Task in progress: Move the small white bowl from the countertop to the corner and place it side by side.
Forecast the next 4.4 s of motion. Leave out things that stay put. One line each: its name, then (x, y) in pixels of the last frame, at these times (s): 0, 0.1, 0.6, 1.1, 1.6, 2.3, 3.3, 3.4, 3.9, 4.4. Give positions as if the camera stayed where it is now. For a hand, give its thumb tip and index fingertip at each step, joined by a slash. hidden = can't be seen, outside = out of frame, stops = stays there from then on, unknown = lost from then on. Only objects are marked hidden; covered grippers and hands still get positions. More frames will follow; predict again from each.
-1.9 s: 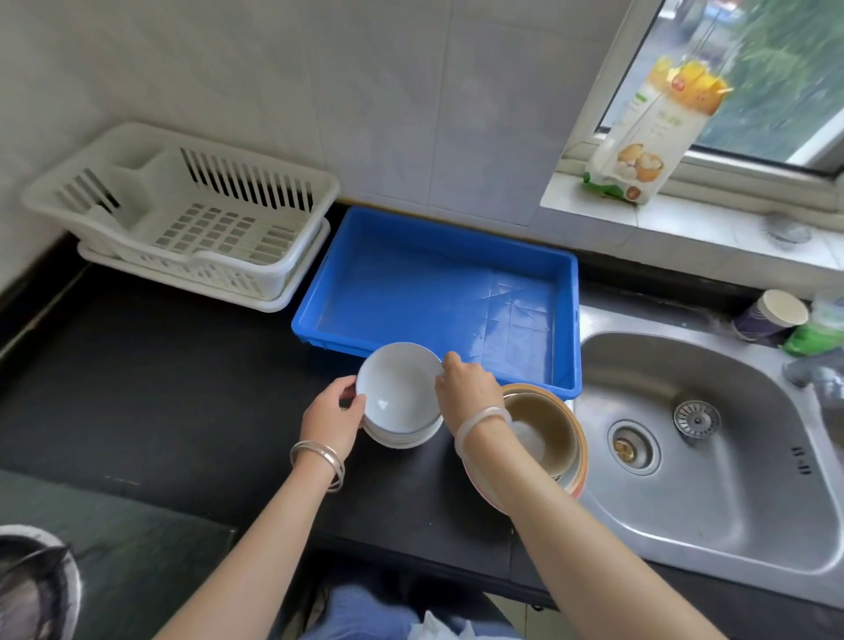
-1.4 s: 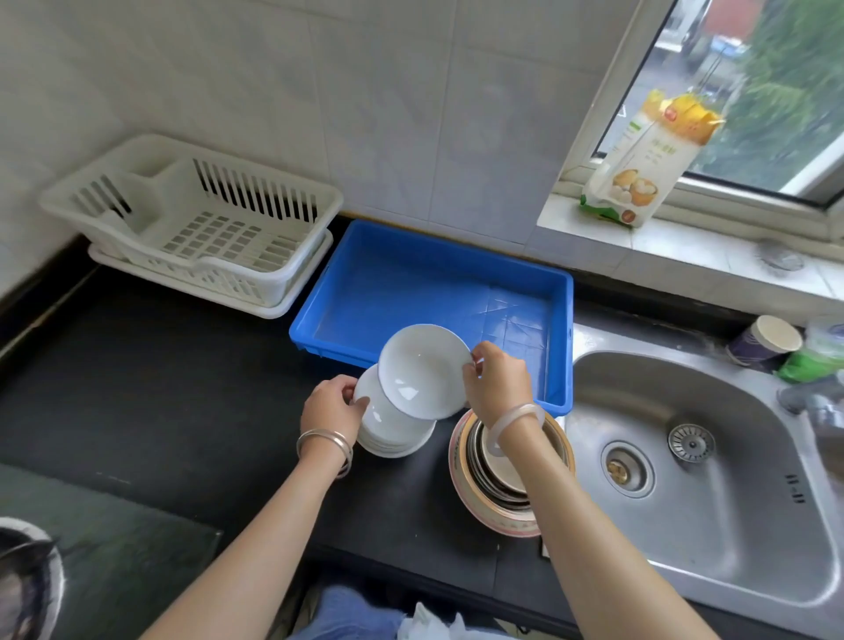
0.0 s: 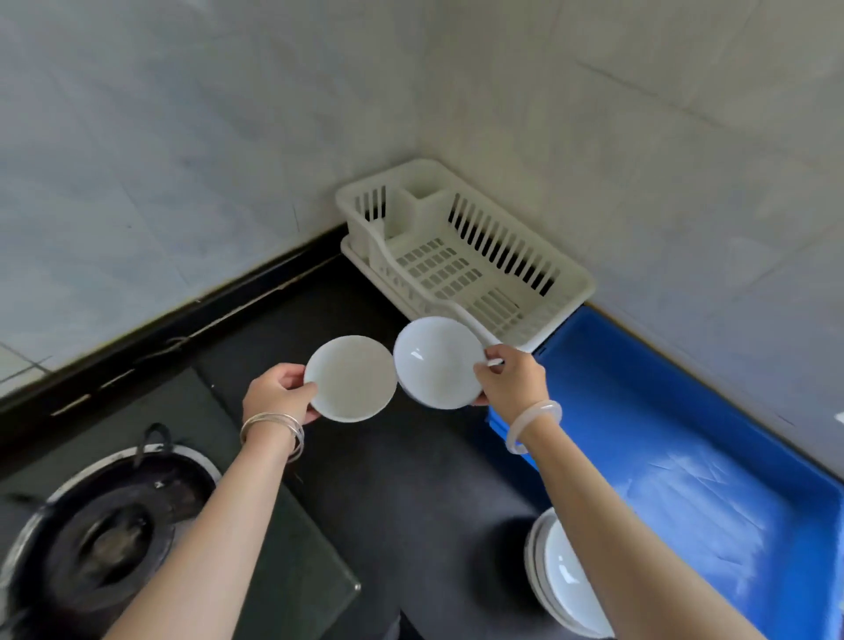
small white bowl: (439, 362) (413, 346) (354, 306) (342, 297) (332, 284) (321, 269) stops
small white bowl: (350, 379) (328, 366) (279, 327) (274, 317) (270, 311) (264, 302) stops
small white bowl: (576, 574) (576, 574) (576, 574) (576, 574) (576, 574) (576, 574) (576, 574) (576, 574) (591, 564) (655, 577)
left hand: (313, 388)/(312, 369) (293, 379)/(291, 363) (256, 345)/(248, 335) (255, 338)/(244, 328) (254, 328)/(244, 326) (251, 324)/(242, 320) (537, 507)/(535, 488) (551, 530)/(547, 509) (536, 520)/(547, 528) (546, 527)/(552, 528)
right hand: (484, 366)/(475, 358) (454, 351)/(451, 343) (384, 317)/(383, 310) (367, 307)/(372, 300) (354, 299)/(360, 289) (342, 285)/(348, 279) (619, 516)/(604, 508) (631, 547)/(626, 532) (651, 557)/(652, 558) (712, 578)/(706, 575)

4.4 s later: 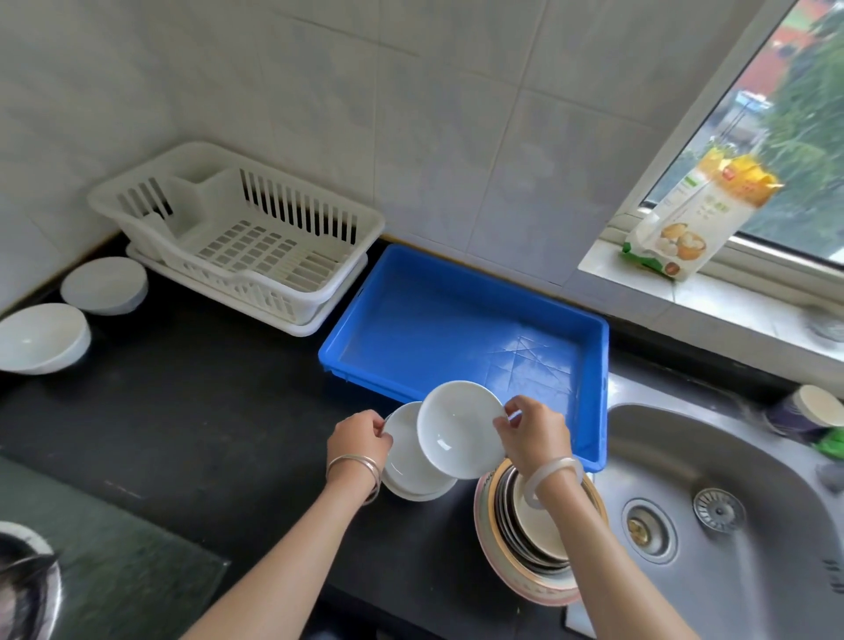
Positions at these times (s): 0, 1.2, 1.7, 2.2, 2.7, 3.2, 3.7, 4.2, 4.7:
small white bowl: (463, 429) (223, 348) (201, 337) (198, 335) (170, 314) (162, 312) stops
small white bowl: (410, 451) (128, 395) (107, 385) (108, 383) (101, 374) stops
left hand: (381, 431)/(387, 431) (89, 426)/(85, 415) (79, 418)/(70, 411) (87, 411)/(81, 411) (85, 401)/(75, 403) (89, 407)/(78, 403) (185, 413)/(189, 404) (370, 449)/(363, 424) (383, 461)/(376, 441)
right hand: (501, 411)/(501, 412) (259, 340)/(260, 336) (236, 333)/(236, 331) (225, 341)/(233, 333) (198, 324)/(203, 319) (193, 321)/(204, 318) (260, 330)/(252, 337) (447, 421)/(446, 418) (460, 437)/(464, 435)

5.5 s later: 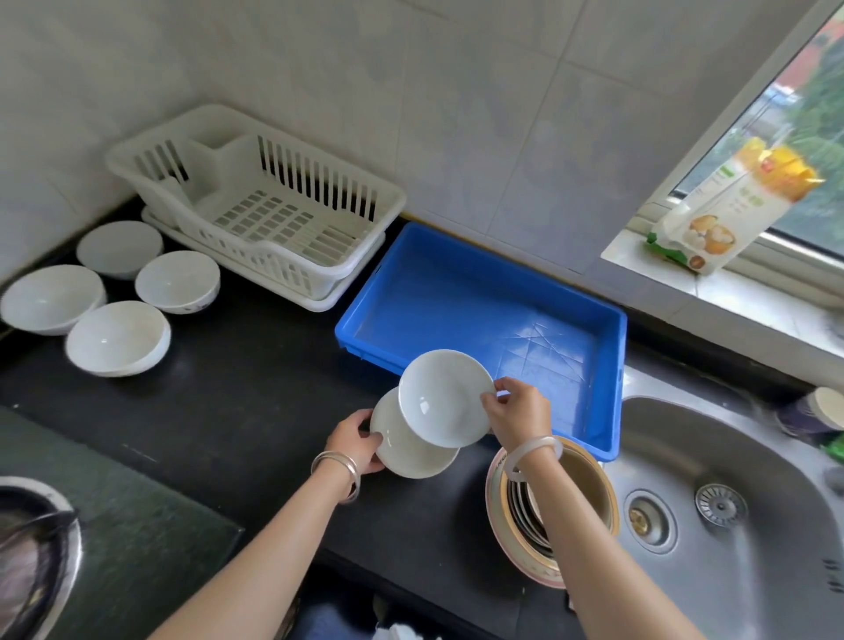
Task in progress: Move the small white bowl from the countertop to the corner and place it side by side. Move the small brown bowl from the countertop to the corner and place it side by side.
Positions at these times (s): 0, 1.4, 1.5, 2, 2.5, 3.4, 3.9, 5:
small white bowl: (446, 397) (260, 326) (257, 326) (244, 317) stops
wider white bowl: (409, 442) (185, 387) (184, 386) (184, 385) (180, 384) stops
small brown bowl: (570, 495) (570, 495) (570, 495) (570, 495) (570, 495) (570, 495) (568, 498) (612, 492)
left hand: (378, 437)/(377, 411) (150, 423)/(136, 408) (151, 423)/(138, 408) (151, 419)/(144, 416) (156, 424)/(151, 421) (527, 462)/(521, 449) (533, 476)/(534, 454) (540, 470)/(536, 473)
right hand: (489, 392)/(484, 397) (296, 328)/(300, 322) (294, 328)/(297, 321) (279, 325)/(278, 320) (279, 328)/(280, 328) (593, 468)/(599, 466) (609, 492)/(608, 481) (645, 488)/(656, 492)

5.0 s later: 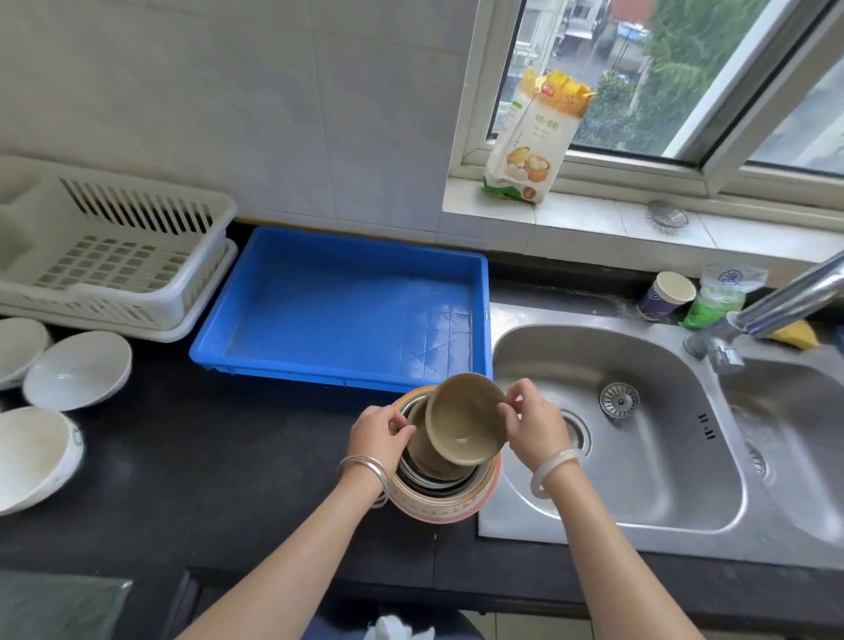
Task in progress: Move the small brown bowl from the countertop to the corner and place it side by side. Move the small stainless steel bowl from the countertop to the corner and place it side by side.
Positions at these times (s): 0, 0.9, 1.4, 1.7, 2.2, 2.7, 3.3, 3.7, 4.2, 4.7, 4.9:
small brown bowl: (467, 418) (369, 384) (202, 399) (171, 401) (154, 396) stops
small brown bowl: (430, 451) (299, 415) (145, 478) (123, 478) (124, 481) (123, 481) (108, 482) stops
small stainless steel bowl: hidden (425, 421) (425, 421) (425, 421) (425, 421) (425, 421) (425, 421) (436, 439) (448, 432) (466, 421) (469, 418)
left hand: (411, 421)/(407, 425) (252, 422)/(251, 431) (93, 515)/(89, 520) (75, 518)/(73, 520) (72, 518)/(67, 516) (62, 515)/(65, 508) (298, 439)/(303, 429) (400, 440)/(393, 407) (404, 431)/(397, 408) (398, 430)/(395, 412) (393, 424)/(391, 419)
right hand: (504, 405)/(510, 405) (404, 372)/(406, 373) (244, 391)/(241, 385) (208, 393)/(212, 383) (194, 393)/(197, 384) (196, 389)/(203, 380) (408, 393)/(404, 392) (478, 429)/(477, 427) (487, 417)/(491, 422) (506, 416)/(509, 422) (510, 414)/(512, 419)

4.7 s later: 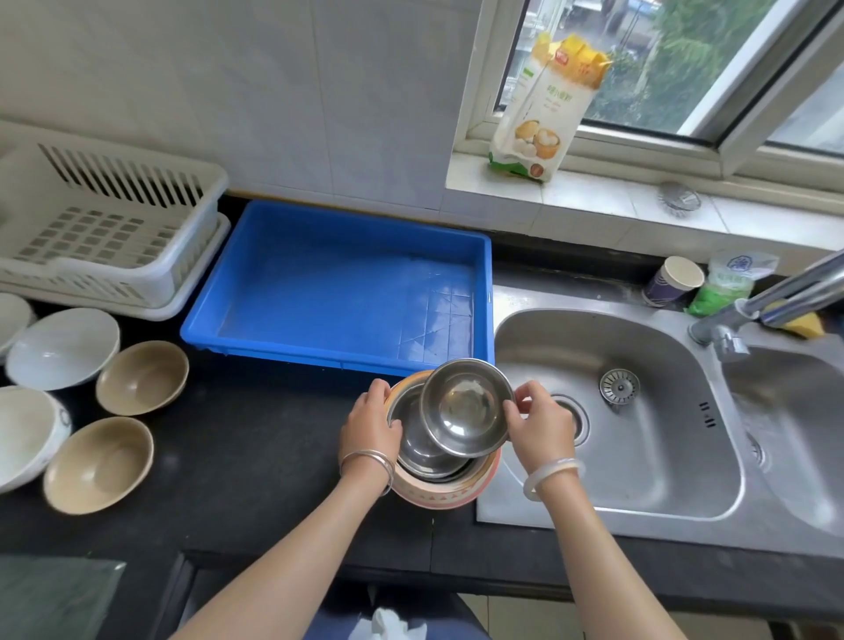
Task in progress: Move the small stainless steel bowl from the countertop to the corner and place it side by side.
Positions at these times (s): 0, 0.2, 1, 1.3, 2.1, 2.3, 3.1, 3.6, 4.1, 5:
small stainless steel bowl: (467, 408) (470, 404) (448, 382) (358, 376) (228, 397) stops
small stainless steel bowl: (422, 435) (422, 434) (379, 402) (284, 419) (194, 493) (193, 489) stops
small stainless steel bowl: hidden hidden (430, 431) (430, 431) (430, 431) (430, 431) (430, 431) (430, 431) (430, 431) (452, 417)
left hand: (396, 415)/(394, 396) (392, 409)/(390, 404) (338, 384)/(334, 402) (236, 415)/(231, 430) (138, 509)/(143, 507) (138, 509)/(146, 505) (115, 516)/(116, 497) (350, 416)/(346, 399) (391, 419)/(389, 408) (396, 408)/(393, 404)
right hand: (508, 403)/(511, 408) (512, 401)/(515, 406) (493, 380)/(491, 377) (405, 364)/(402, 363) (270, 388)/(270, 383) (270, 390)/(273, 383) (283, 379)/(281, 378) (461, 414)/(472, 399) (463, 427)/(487, 405) (494, 411)/(497, 418)

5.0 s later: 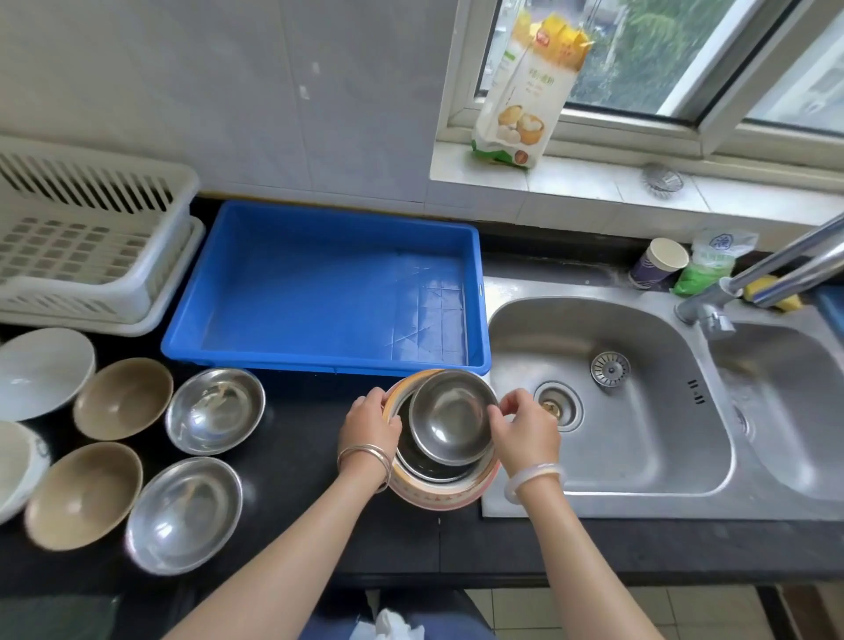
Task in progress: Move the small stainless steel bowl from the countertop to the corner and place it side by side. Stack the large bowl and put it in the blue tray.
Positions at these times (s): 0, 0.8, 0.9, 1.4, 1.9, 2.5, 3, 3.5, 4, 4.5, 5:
small stainless steel bowl: (454, 417) (484, 407) (485, 407) (450, 370) (316, 395) (314, 411) (306, 412) stops
small stainless steel bowl: (422, 455) (432, 442) (432, 441) (387, 428) (308, 512) (305, 512) (306, 512) (303, 512) (295, 511) stops
large orange-rimmed bowl: (440, 434) (440, 434) (440, 434) (440, 434) (440, 434) (440, 434) (440, 434) (440, 434) (438, 432) (430, 439) (458, 427)
left hand: (396, 411)/(392, 407) (400, 401)/(397, 403) (399, 397)/(396, 403) (337, 392)/(339, 400) (256, 479)/(261, 479) (263, 475)/(269, 474) (261, 474)/(273, 468) (255, 471)/(273, 457) (359, 421)/(358, 411) (374, 429)/(377, 428) (400, 401)/(404, 404)
right hand: (495, 407)/(499, 414) (524, 408)/(530, 416) (525, 408)/(529, 411) (491, 367)/(487, 362) (348, 373)/(347, 373) (366, 390)/(357, 399) (358, 396)/(350, 402) (340, 391)/(340, 400) (482, 404)/(483, 386) (486, 447)/(486, 442) (518, 449)/(511, 442)

